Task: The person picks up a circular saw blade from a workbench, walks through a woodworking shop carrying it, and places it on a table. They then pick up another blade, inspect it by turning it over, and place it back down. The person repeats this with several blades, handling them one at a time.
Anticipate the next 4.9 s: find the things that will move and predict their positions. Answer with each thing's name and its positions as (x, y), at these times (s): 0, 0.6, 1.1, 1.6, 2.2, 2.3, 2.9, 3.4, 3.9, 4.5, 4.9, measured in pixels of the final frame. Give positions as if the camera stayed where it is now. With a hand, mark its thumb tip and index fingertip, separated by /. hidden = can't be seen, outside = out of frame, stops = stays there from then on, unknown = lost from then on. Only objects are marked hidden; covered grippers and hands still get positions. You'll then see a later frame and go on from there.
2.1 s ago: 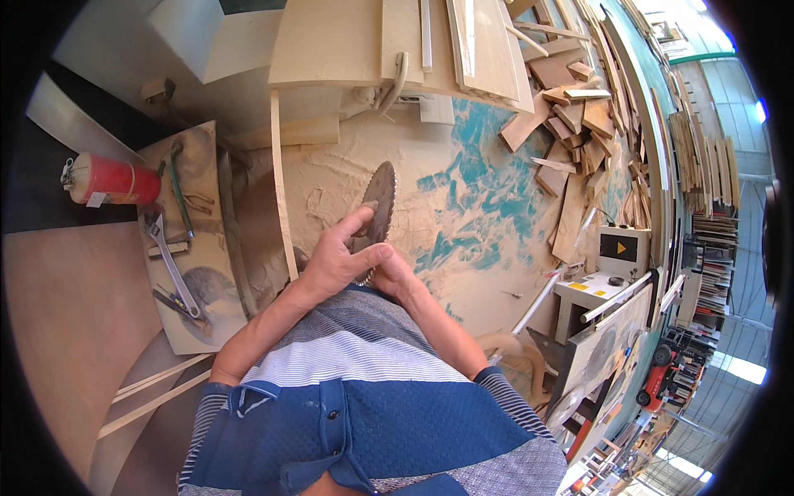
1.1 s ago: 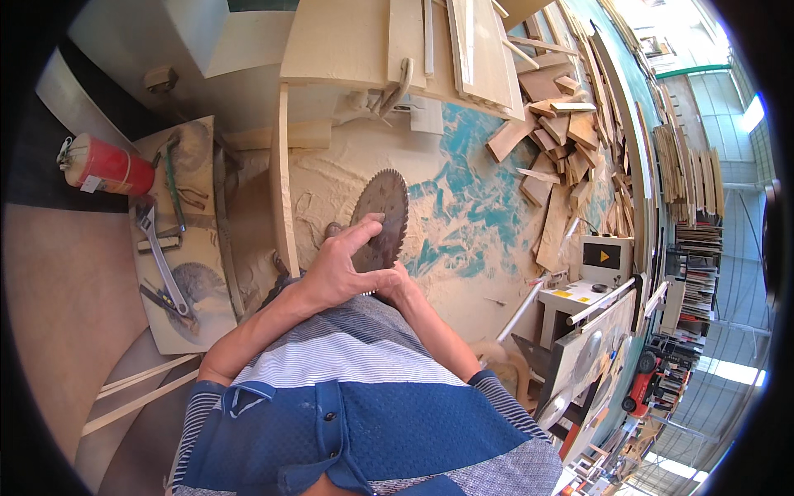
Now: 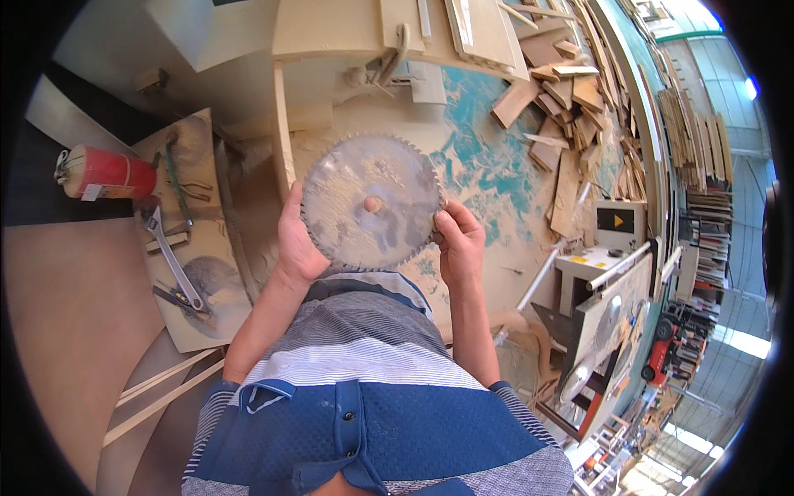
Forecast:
small silver saw blade: (372, 203) (505, 225) (540, 267) (541, 278) (545, 274) (533, 279) (520, 272) (525, 280) (526, 280) (531, 268) (526, 261)
left hand: (299, 180)/(347, 170) (410, 190)/(411, 194) (514, 253)/(520, 252) (523, 255)/(534, 257) (532, 254)/(521, 257) (533, 252)/(530, 264) (513, 243)/(518, 251) (520, 255)/(526, 265) (519, 227)/(532, 260) (526, 221)/(538, 248) (519, 216)/(532, 237)
right hand: (440, 213)/(437, 199) (511, 243)/(515, 237) (517, 298)/(526, 287) (543, 320)/(538, 312) (531, 308)/(540, 301) (514, 303)/(529, 291) (544, 334)/(559, 332) (528, 292)/(548, 288) (494, 288)/(512, 269) (518, 297)/(532, 287) (504, 313)/(514, 304)

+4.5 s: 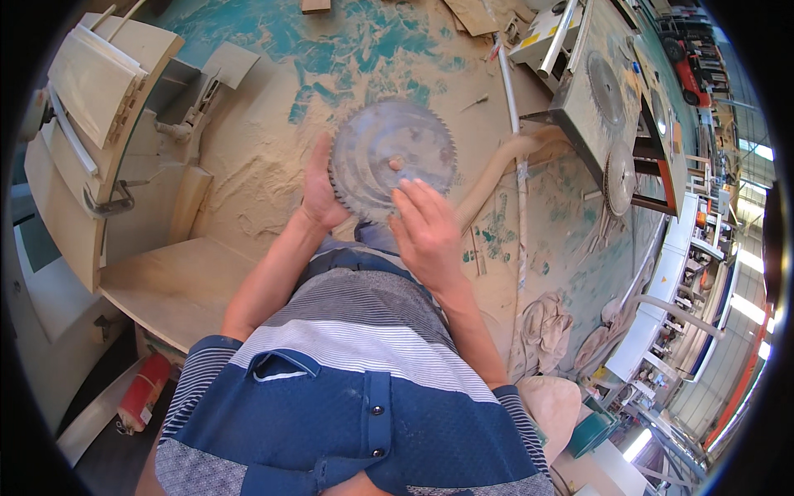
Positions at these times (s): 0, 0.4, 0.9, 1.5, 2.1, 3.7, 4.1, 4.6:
small silver saw blade: (393, 161) (383, 157) (380, 166) (382, 178) (382, 185) (371, 185) (390, 197) (480, 202)
left hand: (323, 131)/(381, 129) (315, 132)/(366, 123) (312, 135)/(367, 130) (325, 146)/(375, 142) (325, 152)/(372, 149) (307, 151)/(358, 146) (328, 158)/(375, 160) (407, 160)/(438, 171)
right hand: (399, 219)/(401, 194) (408, 242)/(407, 225) (428, 216)/(433, 200) (358, 230)/(377, 142) (358, 230)/(370, 143) (454, 209)/(451, 200) (440, 227)/(437, 229) (492, 233)/(486, 230)

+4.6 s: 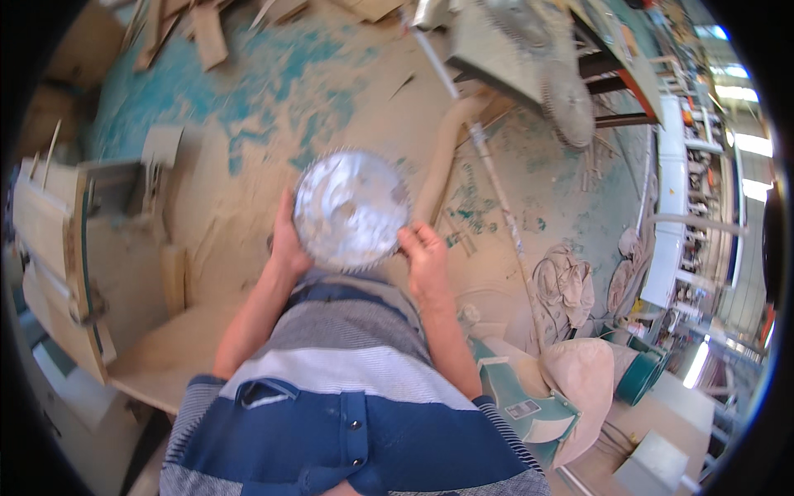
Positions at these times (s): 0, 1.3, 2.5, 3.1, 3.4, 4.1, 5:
small silver saw blade: (351, 210) (482, 56) stops
large fine-toothed saw blade: (568, 105) (568, 105) (541, 115) (541, 112) (540, 110) (556, 62) (362, 133)
left hand: (288, 189)/(329, 185) (376, 86)/(360, 89) (532, 99)/(529, 99) (536, 89)/(511, 86) (532, 86)/(509, 85) (499, 29)/(492, 36) (205, 201)/(231, 159)
right hand: (402, 230)/(396, 228) (486, 89)/(482, 90) (579, 120)/(581, 122) (579, 116)/(579, 122) (578, 115)/(578, 120) (600, 71)/(598, 70) (399, 82)/(384, 86)

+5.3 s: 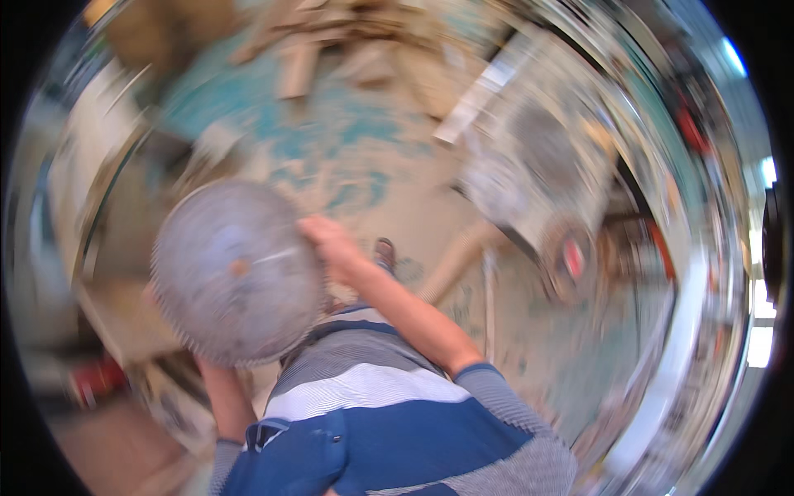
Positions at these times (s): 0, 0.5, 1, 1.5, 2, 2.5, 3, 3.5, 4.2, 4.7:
large fine-toothed saw blade: (238, 270) (192, 320) (206, 376) (193, 409) (193, 419) (187, 423) (186, 417) (210, 386) (177, 396) (175, 386)
left hand: (152, 297)/(187, 258) (158, 377)/(163, 329) (217, 448)/(191, 409) (214, 467)/(186, 439) (205, 471)/(180, 443) (213, 470)/(195, 444) (213, 463)/(198, 441) (240, 425)/(242, 410) (203, 420)/(214, 424) (184, 403)/(185, 417)
right hand: (303, 219)/(298, 225) (217, 255)/(215, 259) (196, 319)/(200, 325) (168, 348)/(172, 353) (168, 360)/(175, 366) (151, 373)/(158, 381) (153, 372)/(159, 378) (175, 360)/(181, 362) (174, 376)/(177, 374) (175, 373)/(180, 369)

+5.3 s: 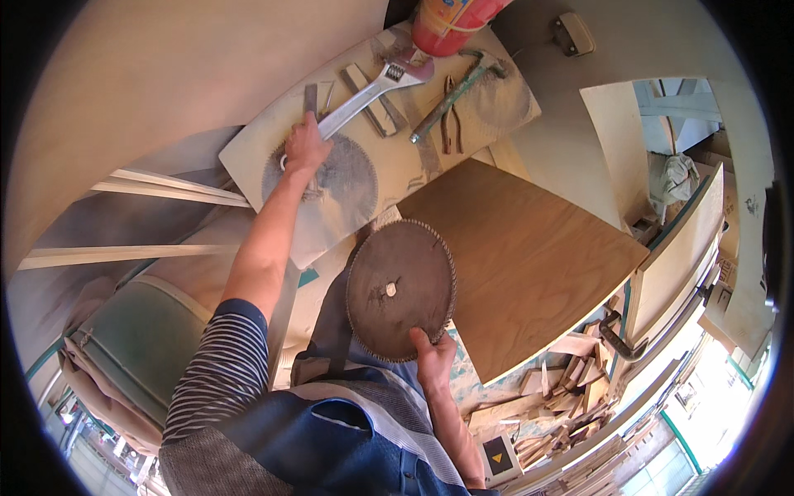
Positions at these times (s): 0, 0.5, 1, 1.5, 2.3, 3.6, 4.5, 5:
large fine-toothed saw blade: (398, 290) (387, 283) (362, 252) (319, 199) (323, 188) hidden hidden hidden
large adjustable wrench: (362, 100) (360, 95) (353, 83) (348, 81) (345, 82) hidden hidden hidden
left hand: (328, 142)/(310, 119) (313, 137)/(313, 111) (298, 118)/(304, 90) (300, 97)/(309, 76) (301, 145)/(293, 124) (427, 325)/(428, 318) (445, 466)/(444, 461) (386, 495)/(390, 489)
right hand: (415, 330)/(414, 321) (408, 323)/(406, 315) (381, 291)/(381, 278) (344, 233)/(344, 221) (385, 288)/(382, 293) (380, 419)/(380, 414) (353, 489)/(351, 487) (346, 489)/(340, 489)

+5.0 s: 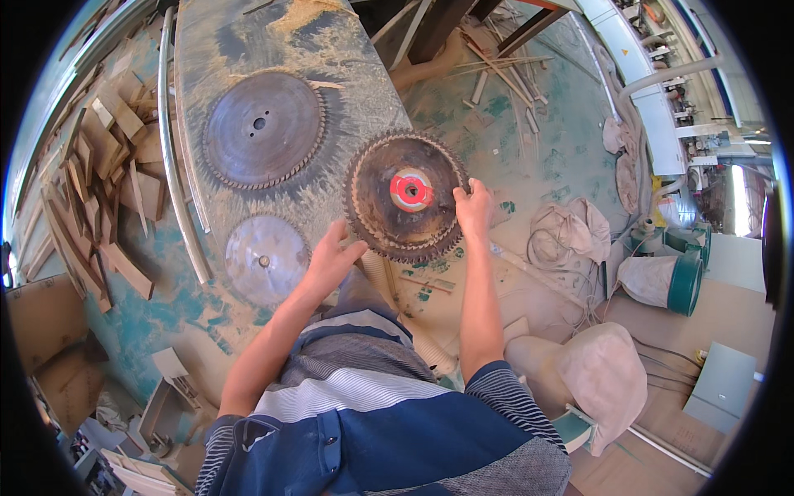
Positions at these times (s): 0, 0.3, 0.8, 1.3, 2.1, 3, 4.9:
dark saw blade with red label: (408, 191) (409, 191) (386, 199) (320, 211) (301, 218) (267, 246) (259, 132)
left hand: (359, 244)/(349, 230) (360, 230)/(355, 220) (340, 218)/(335, 208) (272, 222)/(284, 215) (260, 248)/(266, 225) (208, 266)/(226, 241) (283, 172)/(279, 134)
right hand: (457, 190)/(471, 181) (450, 192)/(465, 184) (434, 200)/(445, 199) (450, 219)/(449, 217) (385, 194)/(376, 194) (343, 231)/(339, 233) (450, 258)/(452, 251)

